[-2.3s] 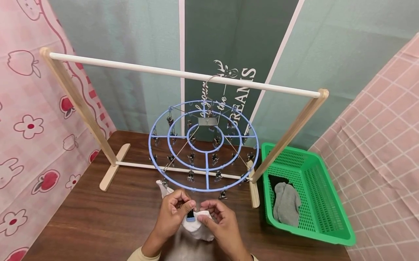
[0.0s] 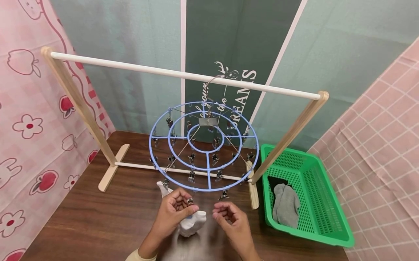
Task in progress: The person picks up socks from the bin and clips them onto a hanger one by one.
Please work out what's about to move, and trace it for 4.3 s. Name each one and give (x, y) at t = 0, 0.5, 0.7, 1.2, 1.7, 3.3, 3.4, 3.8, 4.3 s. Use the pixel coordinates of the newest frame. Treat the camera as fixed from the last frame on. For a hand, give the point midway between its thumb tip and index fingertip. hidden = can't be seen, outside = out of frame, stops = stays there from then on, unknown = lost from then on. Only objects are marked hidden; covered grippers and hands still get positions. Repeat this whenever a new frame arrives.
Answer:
white sock: (192, 225) (186, 221) (184, 219) (181, 216) (179, 215) (165, 212) (165, 212) (158, 208) (152, 202)
left hand: (197, 207) (190, 203) (187, 201) (182, 198) (180, 199) (167, 195) (166, 194) (159, 190) (151, 183)
right hand: (218, 213) (253, 194) (267, 185) (297, 168) (301, 171) (295, 193) (296, 193) (297, 194) (299, 197)

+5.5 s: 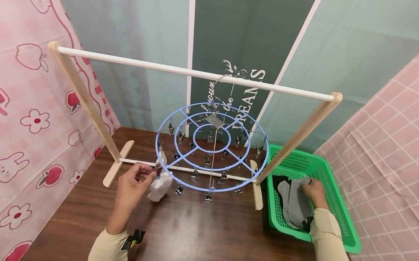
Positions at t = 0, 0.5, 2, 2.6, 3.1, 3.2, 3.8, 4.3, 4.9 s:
gray sock: hidden (295, 202) (297, 200) (295, 200) (295, 197) (295, 196) (298, 191) (295, 195) (275, 210)
left hand: (155, 174) (157, 178) (201, 204) stops

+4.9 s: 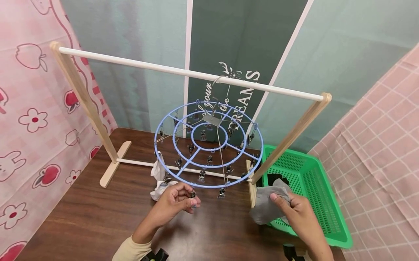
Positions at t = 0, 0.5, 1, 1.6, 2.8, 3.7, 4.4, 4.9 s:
gray sock: (268, 204) (255, 212) (235, 217) (223, 220) (209, 220) (205, 222) (199, 225) (200, 224)
left hand: (198, 201) (196, 199) (193, 194) (193, 194) (196, 198) (197, 200) stops
right hand: (281, 204) (264, 210) (243, 217) (227, 215) (213, 214) (211, 215) (202, 220) (204, 222)

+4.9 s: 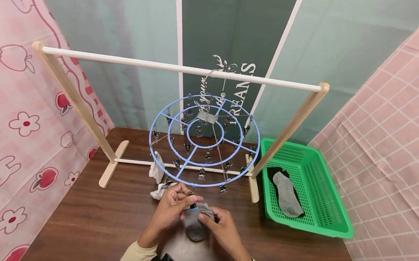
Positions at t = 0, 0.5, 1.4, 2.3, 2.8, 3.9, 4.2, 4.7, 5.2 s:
gray sock: (198, 222) (198, 214) (187, 210) (182, 213) (182, 209) (178, 209) (176, 208) (178, 213) (178, 213)
left hand: (196, 200) (192, 197) (185, 194) (186, 191) (185, 191) (180, 190) (178, 189) (173, 187) (181, 194)
right hand: (202, 220) (215, 217) (268, 179) (297, 159) (296, 160) (295, 183) (293, 185) (292, 184) (289, 182)

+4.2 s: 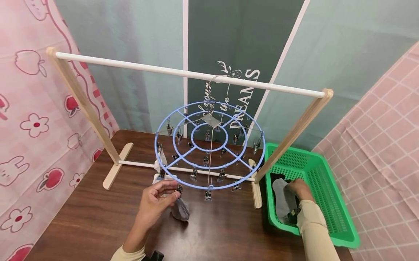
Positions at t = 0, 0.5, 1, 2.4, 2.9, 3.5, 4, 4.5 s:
left hand: (181, 192) (176, 189) (185, 197) (200, 202) (205, 197) (211, 201) (209, 201) (205, 199)

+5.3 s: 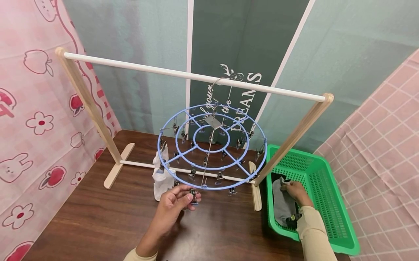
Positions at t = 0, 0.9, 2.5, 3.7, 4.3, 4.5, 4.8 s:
gray sock: (283, 201) (283, 200) (282, 186) (280, 189) (268, 199) (265, 202) (257, 216)
right hand: (292, 191) (288, 187) (290, 176) (294, 190) (276, 196) (272, 203) (262, 211)

